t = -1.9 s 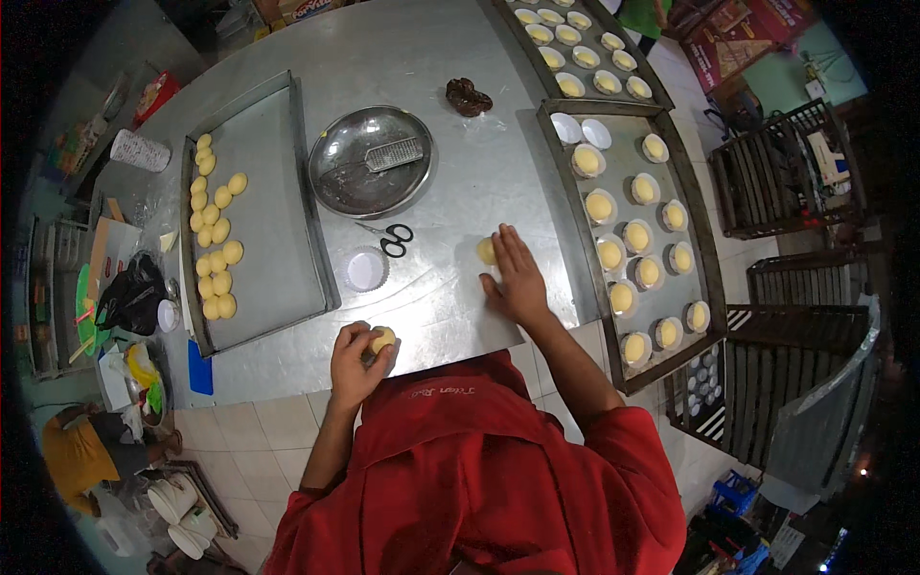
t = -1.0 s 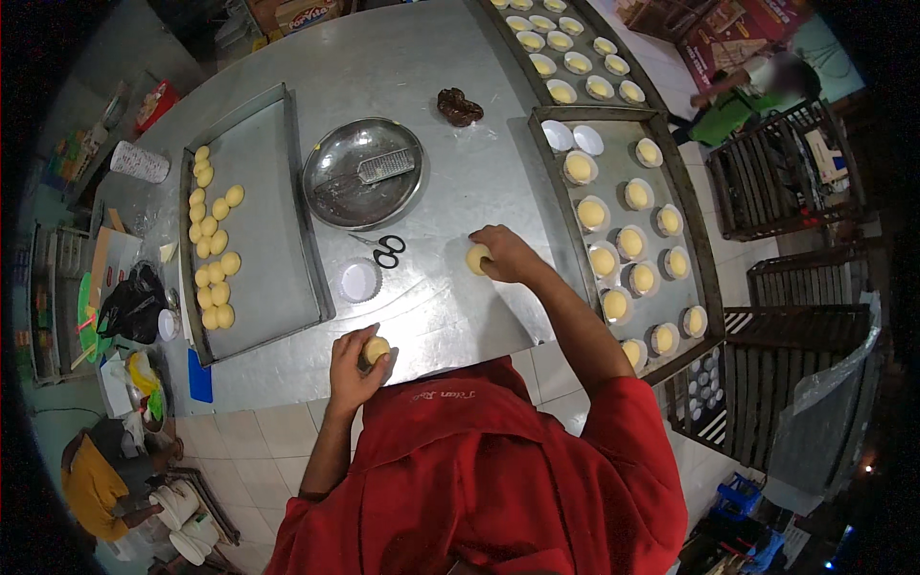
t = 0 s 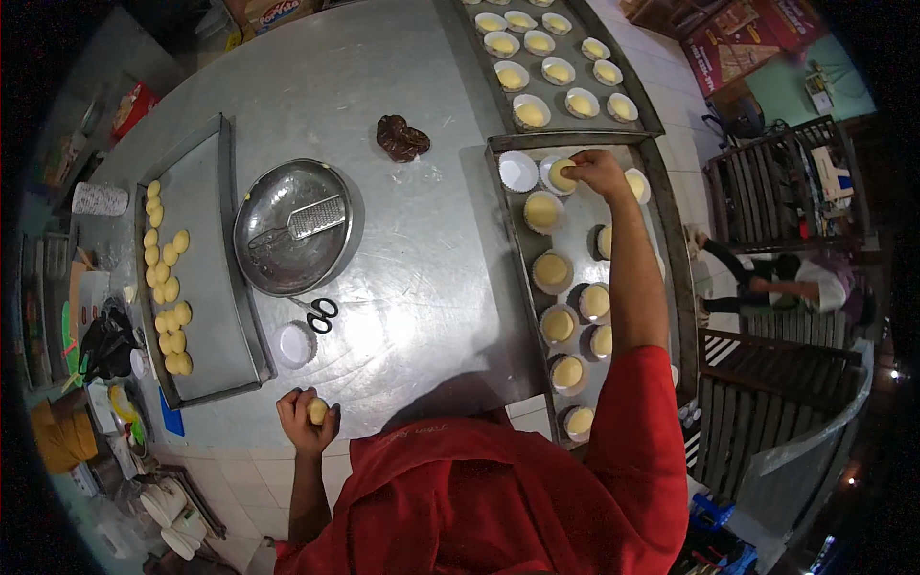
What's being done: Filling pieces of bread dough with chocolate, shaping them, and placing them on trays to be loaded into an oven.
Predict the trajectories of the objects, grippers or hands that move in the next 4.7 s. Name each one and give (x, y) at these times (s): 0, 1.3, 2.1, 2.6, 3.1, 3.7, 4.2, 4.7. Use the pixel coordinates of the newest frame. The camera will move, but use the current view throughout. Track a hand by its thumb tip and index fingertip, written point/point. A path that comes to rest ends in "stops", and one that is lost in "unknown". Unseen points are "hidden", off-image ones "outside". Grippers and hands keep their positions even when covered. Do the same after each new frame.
yellow dough piece: (318, 411) (328, 401) (332, 339) (339, 351) (358, 342) (370, 319) (381, 313) (381, 312)
chocolate piping bag: (402, 138) (402, 138) (402, 138) (411, 133) (460, 239) (420, 306) (399, 323) (396, 323)
left hand: (331, 406)/(312, 392) (335, 406)/(327, 389) (313, 326)/(339, 317) (312, 348)/(334, 337) (331, 335)/(352, 327) (370, 325)/(377, 308) (391, 334)/(388, 300) (393, 333)/(383, 292)
right hand: (563, 173)/(571, 166) (507, 300)/(513, 277) (359, 384)/(333, 346) (409, 144)/(434, 139) (490, 216)/(464, 207) (418, 327)/(424, 322) (398, 341)/(410, 320) (396, 340)/(418, 316)

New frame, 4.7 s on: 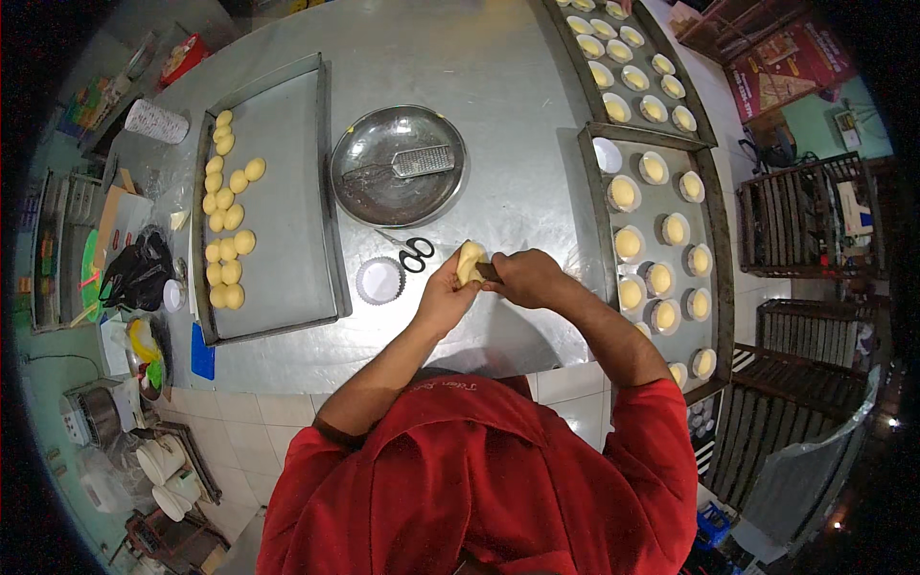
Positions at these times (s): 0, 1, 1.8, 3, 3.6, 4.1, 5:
yellow dough piece: (470, 263) (470, 264) (440, 241) (457, 268) (495, 298) (498, 272) (472, 262)
chocolate piping bag: (490, 272) (492, 273) (514, 140) (503, 70) stops
left hand: (479, 284)/(473, 244) (479, 285)/(475, 249) (446, 261)/(438, 219) (456, 292)/(456, 244) (478, 305)/(496, 280) (474, 293)/(487, 274) (470, 274)/(467, 256)
right hand: (485, 289)/(505, 271) (495, 282)/(501, 281) (521, 144)/(516, 127) (527, 168)/(522, 161) (524, 288)/(508, 286) (530, 257)/(522, 249) (485, 268)/(483, 255)

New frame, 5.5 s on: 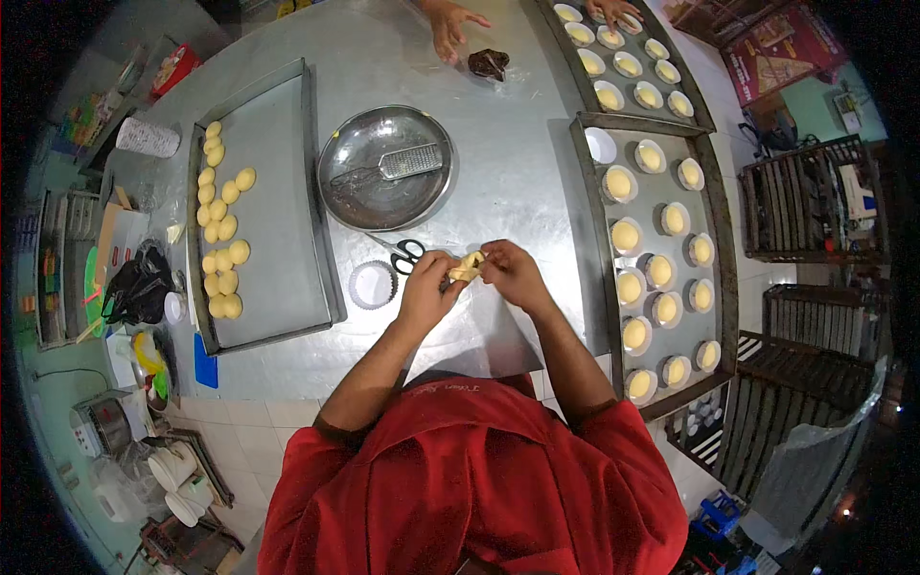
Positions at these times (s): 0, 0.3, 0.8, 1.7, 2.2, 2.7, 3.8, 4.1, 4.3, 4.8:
yellow dough piece: (467, 267) (474, 263) (468, 258) (472, 260) (495, 236) (494, 262) (523, 259) (509, 291) (527, 260) (521, 280)
left hand: (463, 282)/(458, 264) (464, 283)/(464, 262) (469, 276)/(464, 250) (463, 270)/(464, 261) (442, 295)/(446, 267) (377, 335)/(381, 321) (357, 348)/(358, 337) stops
right hand: (480, 267)/(482, 254) (492, 247)/(490, 244) (477, 279)/(474, 262) (476, 270)/(477, 256) (498, 250)/(494, 245) (495, 278)/(492, 263) (508, 258)/(518, 248) (501, 294)/(507, 282) (512, 264)/(520, 251) (523, 296)/(517, 263)

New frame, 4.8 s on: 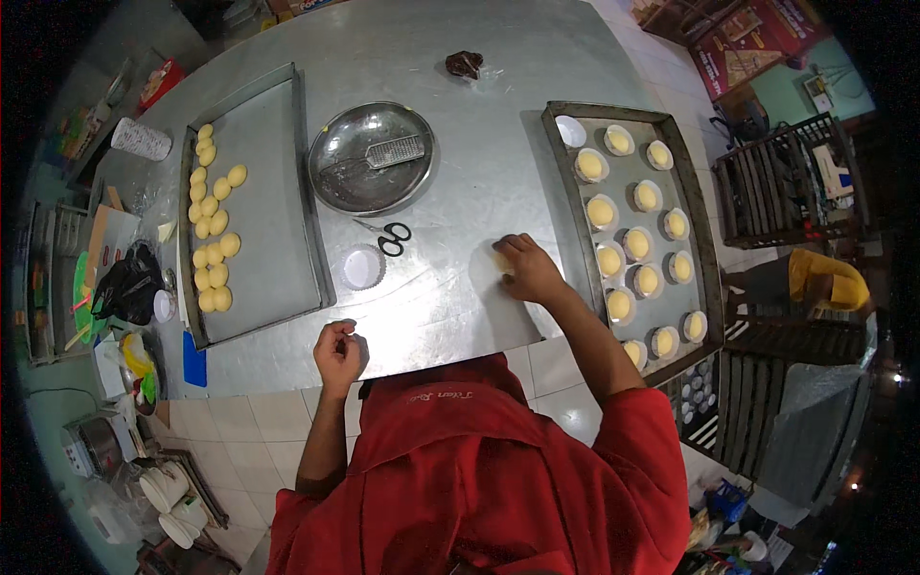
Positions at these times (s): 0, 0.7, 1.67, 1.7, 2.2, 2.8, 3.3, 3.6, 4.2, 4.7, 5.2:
yellow dough piece: (505, 260) (495, 241) (490, 249) (492, 251) (554, 187) (560, 141) (575, 128) stops
left hand: (348, 338)/(349, 327) (349, 337)/(350, 329) (345, 335)/(346, 331) (345, 335)/(346, 331) (334, 340)/(333, 337) (334, 344)/(332, 343) (331, 342)/(330, 338) (330, 335)/(330, 332) stops
right hand: (508, 278)/(499, 246) (477, 282)/(496, 236) (498, 249)/(486, 232) (499, 252)/(488, 237) (556, 194)/(554, 181) (560, 143)/(565, 140) (593, 151)/(594, 141) (583, 179)/(586, 163) (654, 164)/(660, 155) (615, 145)/(618, 136) (641, 206)/(644, 193)

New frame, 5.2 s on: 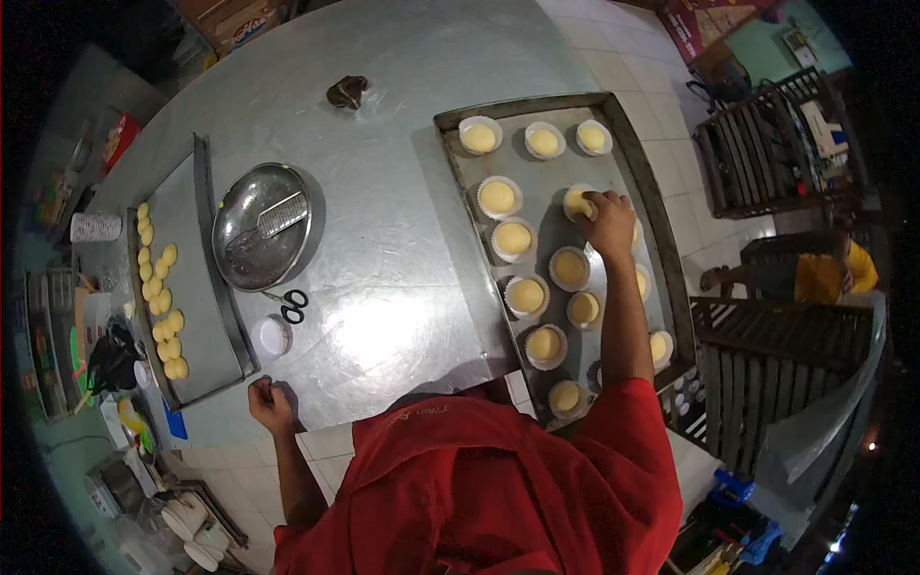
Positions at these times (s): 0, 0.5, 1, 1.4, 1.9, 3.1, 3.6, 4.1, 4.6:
dough bun in paper cup: (635, 233) (624, 229) (622, 223) (621, 218) (620, 191) stops
dough bun in paper cup: (569, 267) (569, 267) (569, 267) (569, 267) (569, 267) (569, 267) (569, 267) (569, 267) (616, 228)
dough bun in paper cup: (526, 295) (526, 295) (526, 295) (526, 295) (526, 295) (526, 295) (572, 243) stops
left hand: (271, 385)/(268, 382) (274, 383)/(270, 379) (281, 390)/(276, 384) (286, 402)/(282, 396) (289, 400)/(287, 393) (299, 381)/(294, 375) (301, 382)/(297, 378) stops
right hand: (583, 211)/(587, 196) (618, 220)/(625, 207) (621, 199)/(631, 190) (629, 222)/(627, 226) (609, 224)/(611, 222) (557, 265)/(558, 257) (591, 238)/(592, 231) (621, 285)/(647, 247) (604, 238)/(611, 229)

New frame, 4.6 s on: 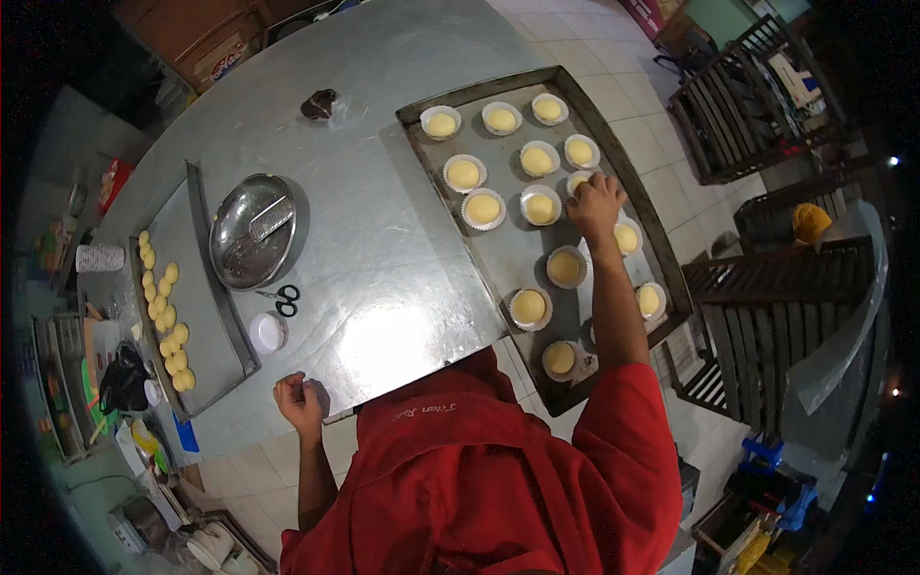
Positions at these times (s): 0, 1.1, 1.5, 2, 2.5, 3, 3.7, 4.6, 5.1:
dough bun in paper cup: (483, 208) (481, 205) (491, 237) stops
left hand: (306, 384)/(301, 379) (309, 385)/(304, 380) (308, 384)/(306, 380) (312, 374)/(310, 368) (324, 356)/(315, 351) stops
right hand: (576, 203)/(581, 193) (497, 241)/(494, 229) (519, 266)/(518, 249) (566, 260)/(569, 241) (376, 137)/(371, 133) (351, 109)/(338, 112) (323, 88)/(322, 81) (341, 79)/(329, 73) (449, 105)/(432, 88)

